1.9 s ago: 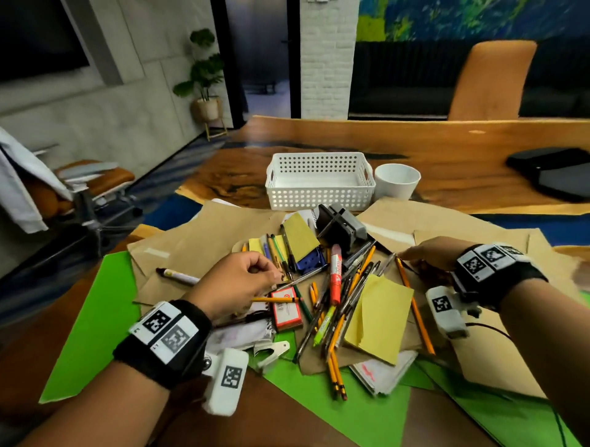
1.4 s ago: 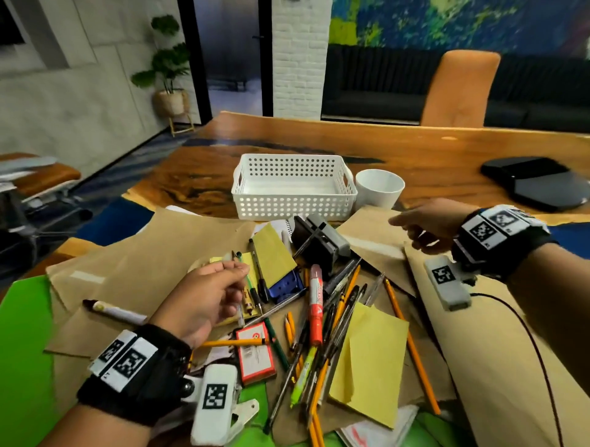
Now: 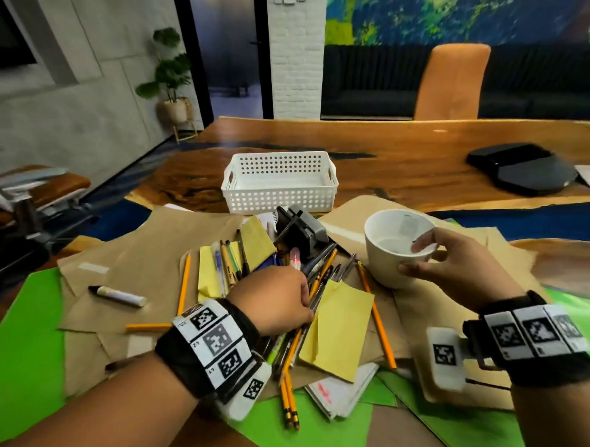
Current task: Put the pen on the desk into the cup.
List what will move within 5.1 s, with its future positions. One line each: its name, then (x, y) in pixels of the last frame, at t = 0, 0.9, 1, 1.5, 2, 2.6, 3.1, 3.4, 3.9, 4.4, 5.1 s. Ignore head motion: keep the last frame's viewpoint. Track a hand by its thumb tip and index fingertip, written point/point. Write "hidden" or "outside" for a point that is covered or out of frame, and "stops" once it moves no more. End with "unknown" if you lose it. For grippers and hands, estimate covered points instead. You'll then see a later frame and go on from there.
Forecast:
slim clear pen: hidden hidden hidden hidden (342, 201) (389, 217) stops
clear pen with black end: hidden hidden hidden hidden hidden hidden hidden hidden (332, 215) (379, 241) (379, 241)
left hand: (315, 310)/(308, 303) (359, 221)/(359, 218) (348, 214)/(346, 214) (355, 264)/(332, 270) (322, 189)/(326, 189) (328, 204)/(328, 201) (322, 296)/(307, 298) (325, 292)/(307, 289) (331, 224)/(324, 232) (319, 245)/(318, 247) (321, 236)/(317, 239)
right hand: (398, 270)/(411, 254) (394, 278)/(413, 223) (394, 278)/(416, 223) (405, 279)/(421, 220) (391, 275)/(418, 221) (387, 269)/(402, 208) (390, 272)/(412, 209) stops

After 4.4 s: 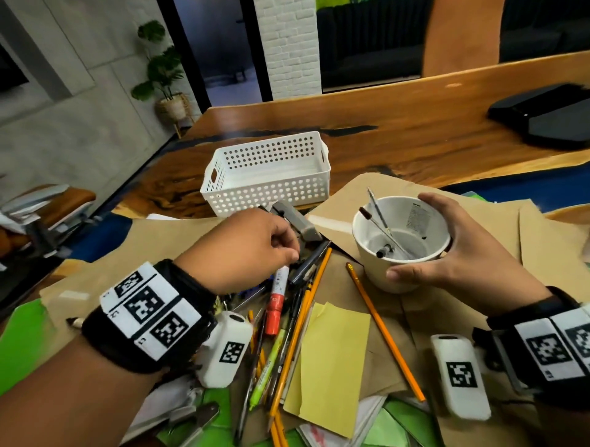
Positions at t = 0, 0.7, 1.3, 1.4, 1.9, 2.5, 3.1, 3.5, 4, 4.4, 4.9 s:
black pen: hidden (294, 256) (380, 225) (378, 216) (376, 238) stops
lime green pen: (267, 369) (267, 369) (267, 369) (267, 369) (267, 369) (265, 352) (269, 303) (324, 216) (410, 220) stops
left hand: (302, 252)/(300, 255) (301, 242)/(298, 246) (348, 212)/(401, 208) (362, 209)/(388, 198) (308, 234)/(306, 225) (278, 356)/(257, 355) (270, 316)/(263, 318) (298, 225)/(313, 220) (317, 254)/(311, 253) (303, 324)/(293, 333) (303, 325)/(295, 330)
right hand: (393, 281)/(416, 191) (391, 282)/(414, 193) (391, 282)/(415, 192) (391, 282)/(415, 192) (385, 277)/(412, 192) (396, 285)/(410, 193) (385, 279)/(411, 193) (391, 283)/(410, 194) (394, 285)/(408, 198) stops

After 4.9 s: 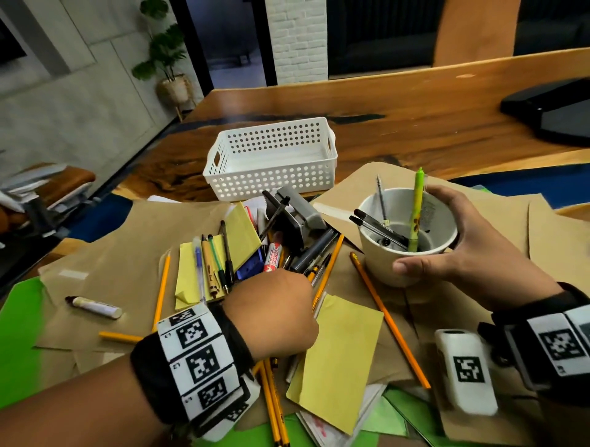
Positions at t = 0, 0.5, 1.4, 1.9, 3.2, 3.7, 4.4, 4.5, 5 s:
silver-white pen: (297, 355) (304, 337) (351, 248) (375, 202) stops
clear ballpoint pen: hidden hidden hidden (265, 331) (359, 217) (371, 229) stops
long black pen: (250, 347) (250, 347) (250, 347) (250, 347) (250, 347) (250, 347) (257, 336) (261, 307) (356, 217)
left hand: (305, 312)/(296, 317) (304, 322)/(292, 327) (371, 196)/(374, 176) (299, 307)/(294, 309) (353, 215)/(371, 187) (264, 305)/(241, 309) (273, 310)/(251, 321) (278, 283)/(261, 301) (341, 207)/(376, 165)
right hand: (400, 275)/(417, 186) (401, 274)/(416, 186) (405, 276)/(421, 184) (404, 274)/(419, 184) (406, 278)/(418, 185) (412, 282)/(420, 179) (414, 280)/(423, 178) (406, 276)/(420, 182) (404, 283)/(419, 181)

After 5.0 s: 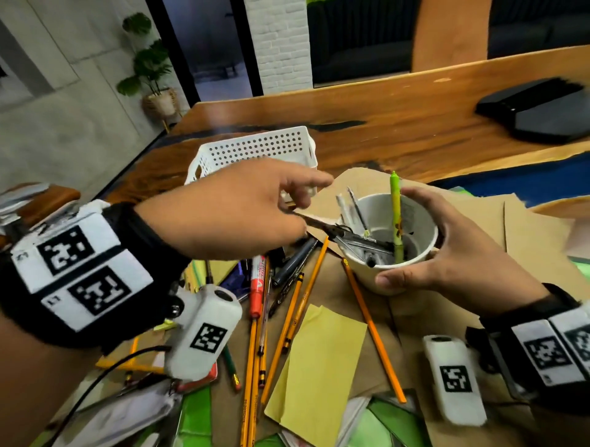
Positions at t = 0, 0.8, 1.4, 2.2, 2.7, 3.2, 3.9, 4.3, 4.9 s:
white cup: (387, 243) (385, 246) (388, 245) (385, 242) (384, 243) (344, 269) stops
long black pen: (327, 228) (340, 212) (340, 212) (340, 212) (340, 212) (340, 212) hidden hidden hidden
clear pen with black tip: (265, 309) (266, 300) (265, 196) (412, 247) (412, 247) (412, 247) hidden hidden hidden
dark patterned pen: (287, 289) (287, 289) (287, 289) (287, 289) (298, 276) (261, 223) (263, 212) (290, 250) hidden
left hand: (313, 218)/(346, 175) (278, 335)/(243, 340) (230, 187)/(243, 191) (282, 220)/(294, 197) (288, 298)/(279, 303) (255, 259)/(253, 259) (229, 258)/(246, 249) (264, 256)/(277, 254) (152, 272)/(165, 270)
right hand: (381, 292)/(393, 187) (385, 289)/(392, 187) (381, 286)/(395, 187) (383, 289)/(389, 189) (384, 286)/(391, 192) (406, 297)/(413, 163) (345, 245)/(322, 233) (296, 266)/(282, 250) (369, 210)/(347, 167)

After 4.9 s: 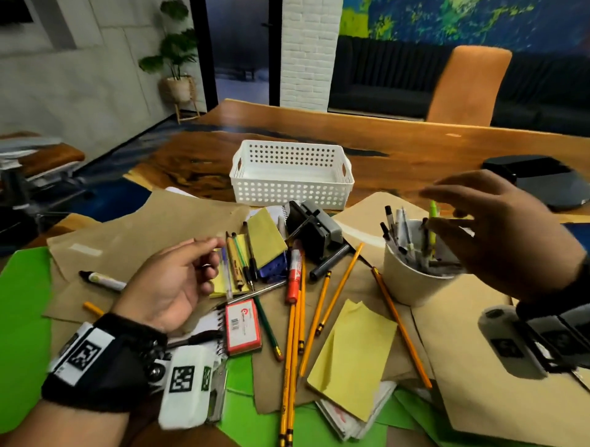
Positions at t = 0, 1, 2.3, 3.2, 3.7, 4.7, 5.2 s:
white cup: (421, 267) (421, 267) (421, 267) (421, 267) (440, 258) stops
silver-gray pen: (253, 294) (241, 291) (450, 235) (466, 238) stops
blue and clear pen: (226, 270) (226, 270) (226, 270) (225, 256) (231, 258) (241, 263) (412, 228)
left hand: (214, 243)/(226, 244) (190, 243)/(201, 239) (213, 243)/(219, 238) (240, 271)/(236, 247) (248, 275)/(235, 261) (249, 276)/(240, 242) (390, 219)/(413, 218)
right hand: (433, 226)/(418, 190) (260, 279)/(251, 282) (471, 227)/(457, 220) (491, 295)/(438, 216) (431, 297)/(430, 232) (433, 300)/(424, 235) (431, 295)/(428, 236)

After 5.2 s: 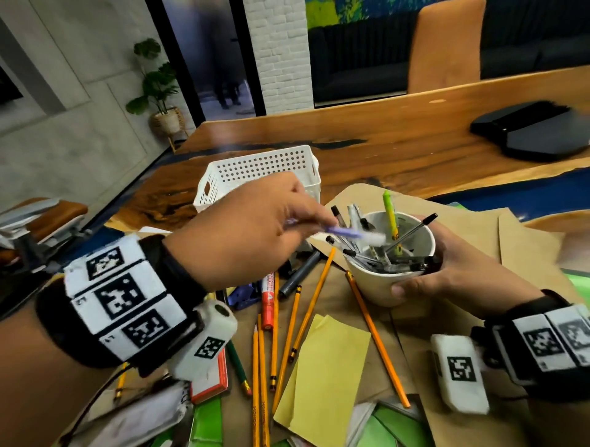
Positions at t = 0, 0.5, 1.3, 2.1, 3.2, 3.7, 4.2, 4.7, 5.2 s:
blue and clear pen: (346, 232) (349, 250) stops
tan pen with black cap: hidden hidden (206, 275) (339, 238) hidden hidden hidden hidden hidden
smoky pen with black cap: hidden hidden hidden hidden (201, 268) (274, 183) (329, 190) (335, 218) (337, 233)
left hand: (322, 226)/(348, 220) (315, 221)/(351, 203) (211, 294)/(200, 307) (345, 209)/(342, 222) (207, 276)/(198, 287) (288, 211)/(289, 204) (334, 223)/(335, 216) (351, 233)/(353, 216) (326, 198)/(315, 206)

